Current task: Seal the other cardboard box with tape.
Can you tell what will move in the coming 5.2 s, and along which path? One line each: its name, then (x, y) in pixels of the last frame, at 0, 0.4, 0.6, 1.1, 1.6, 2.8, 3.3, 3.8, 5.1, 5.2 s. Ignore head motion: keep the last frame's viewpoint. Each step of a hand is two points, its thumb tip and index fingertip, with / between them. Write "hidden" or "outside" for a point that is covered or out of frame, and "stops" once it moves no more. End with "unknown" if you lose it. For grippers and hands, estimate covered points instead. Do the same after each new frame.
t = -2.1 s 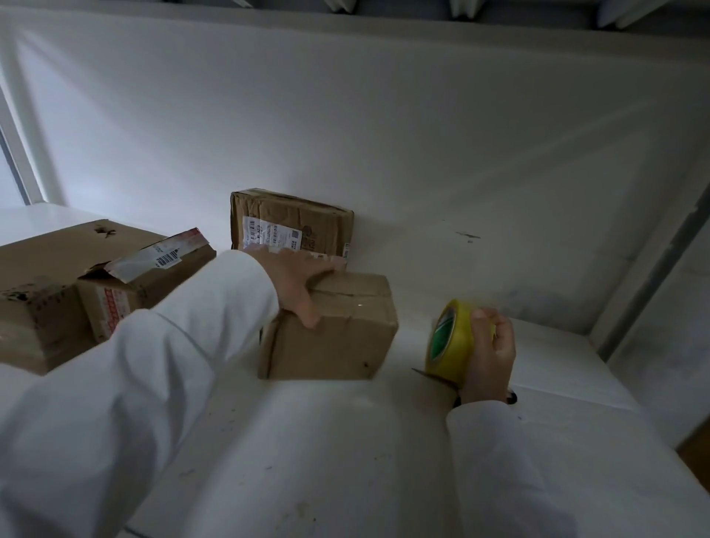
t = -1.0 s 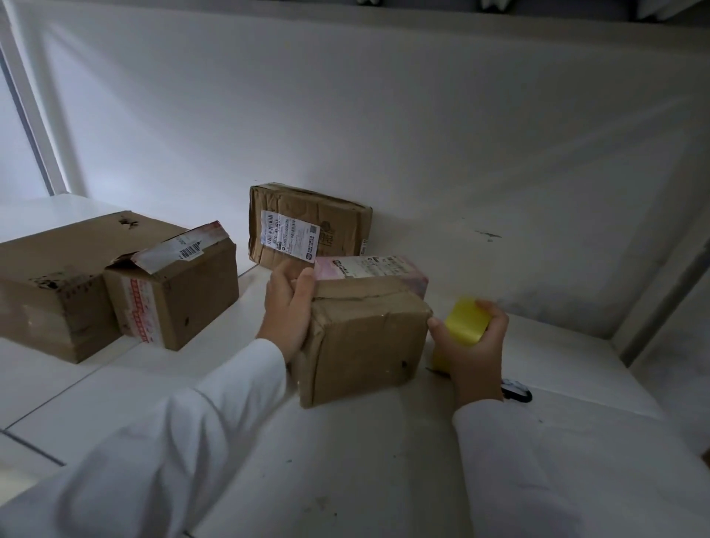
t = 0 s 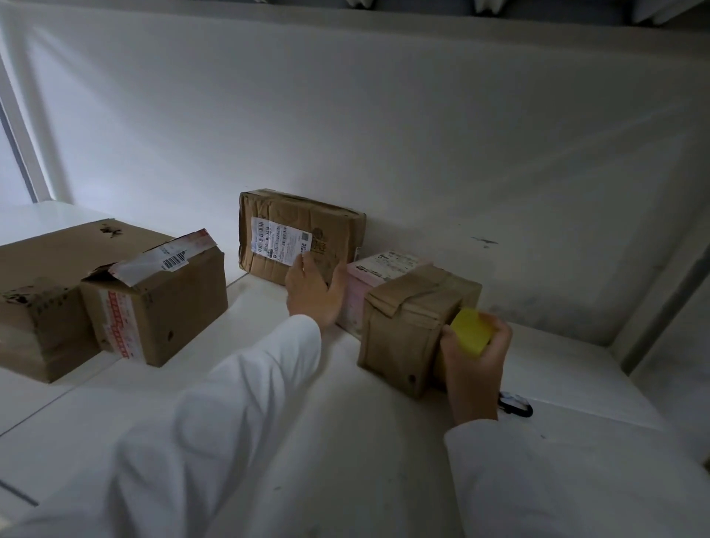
yellow packing tape roll: (469, 336) (471, 334) (473, 334) (470, 337) (470, 336) (472, 336) (463, 348) (508, 339) (360, 447) (362, 458)
flat brown box with 5007 label: (301, 236) (302, 239) (299, 240) (280, 246) (289, 267) (306, 223) (302, 338) (300, 348) (73, 511) (73, 511)
left hand: (338, 263)/(302, 249) (356, 226)/(346, 198) (358, 223)/(338, 201) (313, 221)/(284, 216) (325, 323)/(314, 270) (258, 212)/(266, 194) (297, 225)/(277, 214) (338, 282)/(285, 274) (331, 303)/(317, 324) (330, 342)/(308, 343)
right hand: (443, 326)/(478, 308) (450, 326)/(483, 309) (451, 328)/(483, 308) (449, 328)/(480, 308) (450, 327)/(480, 308) (455, 328)/(485, 308) (442, 333)/(476, 314) (509, 298)/(524, 277) (292, 374)/(300, 346) (287, 392)/(296, 356)

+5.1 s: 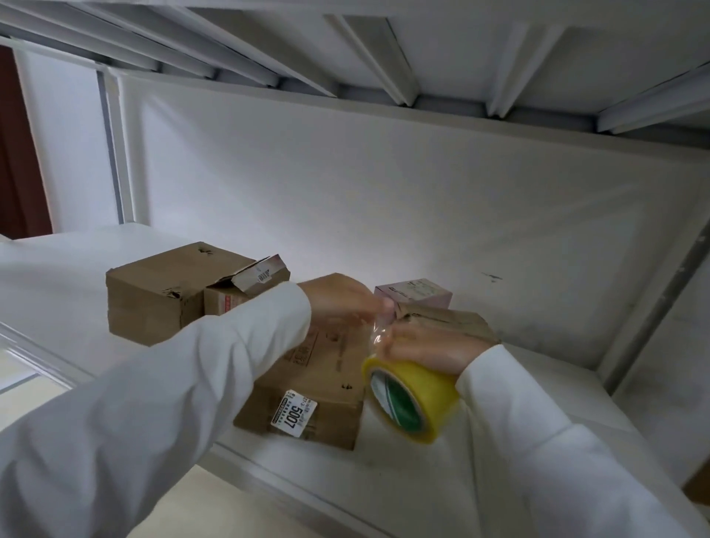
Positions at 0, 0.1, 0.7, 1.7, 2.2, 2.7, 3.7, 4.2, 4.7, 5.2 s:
yellow packing tape roll: (408, 397) (410, 402) (454, 413) (424, 353) (410, 402) (403, 419) stops
left hand: (393, 307)/(380, 322) (391, 332)/(373, 334) (302, 307)/(294, 316) (365, 325)/(371, 326) (324, 358)/(329, 360) (320, 370)/(315, 377) (334, 366)/(321, 329) (324, 341)/(304, 314) (324, 329)/(303, 316) (324, 330)/(306, 318)
right hand: (370, 348)/(367, 336) (367, 358)/(366, 341) (392, 344)/(409, 345) (395, 293)/(391, 320) (367, 337)/(379, 352) (356, 359)/(368, 377) (348, 366)/(366, 373) (331, 384)/(351, 355) (349, 401)/(372, 371) (347, 401)/(367, 386)

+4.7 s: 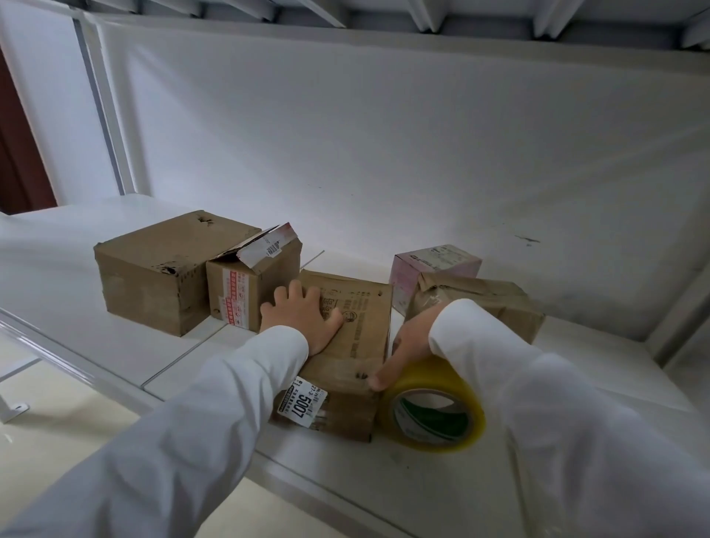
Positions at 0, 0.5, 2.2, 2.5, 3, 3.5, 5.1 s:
yellow packing tape roll: (430, 408) (430, 408) (358, 256) (317, 243) (359, 266) (360, 345) hidden
flat brown box with 5007 label: (336, 353) (335, 352) (342, 336) (341, 336) (330, 334) (349, 296) (357, 298)
left hand: (340, 304)/(317, 290) (340, 305)/(320, 292) (299, 264)/(308, 264) (332, 303)/(306, 252) (323, 303)/(295, 243) (308, 325)/(292, 251) (338, 305)/(291, 262)
right hand: (372, 389)/(395, 351) (369, 389)/(390, 367) (358, 183)/(368, 233) (306, 167)/(311, 218) (321, 194)/(325, 231) (319, 291)/(333, 310) unknown

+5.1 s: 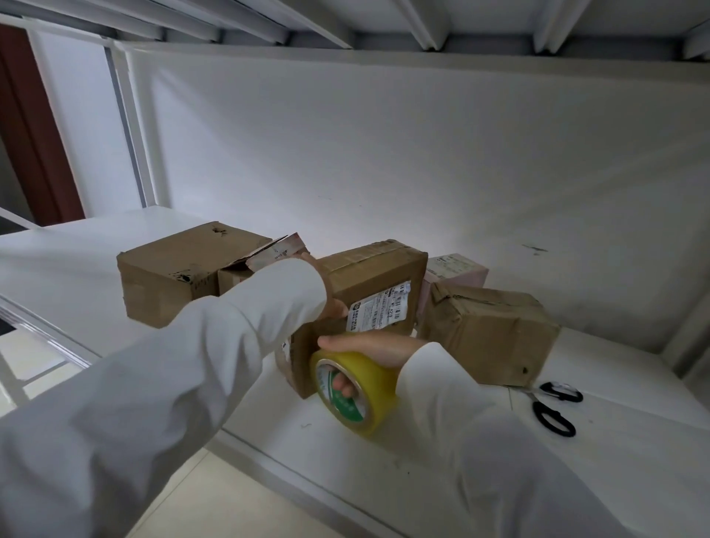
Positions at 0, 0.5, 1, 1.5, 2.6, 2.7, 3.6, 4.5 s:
yellow packing tape roll: hidden (347, 391) (345, 387) (336, 377) (365, 323) (370, 326) (389, 348) (456, 425)
flat brown box with 5007 label: (357, 305) (357, 305) (356, 304) (345, 300) (327, 318) (332, 342) (351, 359) (353, 345)

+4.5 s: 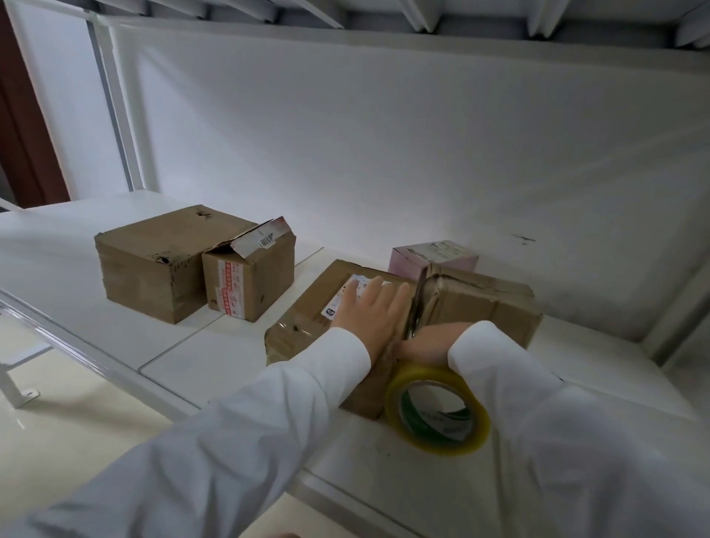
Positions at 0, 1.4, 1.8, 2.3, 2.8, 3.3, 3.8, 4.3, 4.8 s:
yellow packing tape roll: (437, 408) (437, 406) (436, 409) (426, 333) (317, 243) (293, 237) (326, 333) (350, 286) (341, 337)
flat brown box with 5007 label: (338, 331) (344, 330) (347, 335) (339, 316) (322, 316) (322, 309) (321, 276) (310, 301) (341, 277)
left hand: (386, 330)/(406, 273) (372, 320)/(391, 265) (311, 290)/(292, 285) (298, 287)/(283, 310) (254, 247)/(280, 263) (307, 310)/(277, 251) (297, 287)/(260, 254) (304, 288)/(263, 242) (295, 320)/(282, 236)
right hand: (390, 347)/(398, 348) (381, 347)/(396, 345) (385, 345)/(402, 349) (447, 304)/(415, 313) (294, 178)/(296, 208) (254, 165)/(256, 216) (294, 274)/(304, 318) (309, 221)/(322, 268) (315, 287)/(325, 320)

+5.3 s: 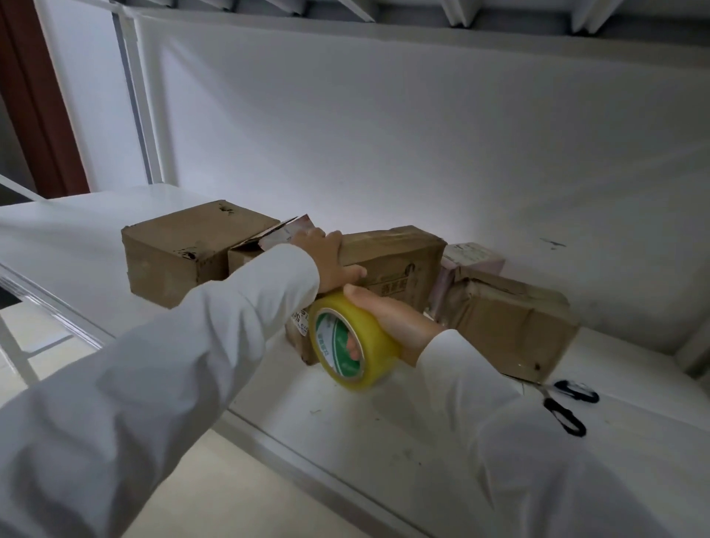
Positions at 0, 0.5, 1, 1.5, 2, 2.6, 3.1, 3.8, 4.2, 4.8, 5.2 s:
yellow packing tape roll: (353, 341) (356, 352) (357, 363) (399, 312) (380, 298) (350, 293) (363, 317) (427, 363) (427, 399) (421, 405) (420, 405)
flat brown box with 5007 label: (377, 280) (376, 282) (374, 283) (358, 308) (352, 323) (364, 347) (363, 357) (363, 324) (376, 321) (380, 323) (373, 322)
left hand: (364, 271)/(337, 239) (362, 270)/(336, 239) (354, 291)/(309, 231) (351, 268)/(319, 292) (337, 267)/(307, 290) (308, 302)/(302, 308) (308, 296)/(297, 301) (334, 284)/(300, 307) (330, 285)/(311, 285) (363, 301)/(342, 260) (398, 317)/(395, 274)
right hand: (331, 291)/(333, 314) (320, 310)/(325, 336) (324, 313)/(327, 339) (371, 297)/(374, 293) (371, 244)/(372, 276) (340, 247)/(345, 288) (314, 265)/(339, 285) (369, 312)/(395, 326) (373, 346)/(396, 336) (377, 354)/(407, 339) (376, 353)/(401, 330)

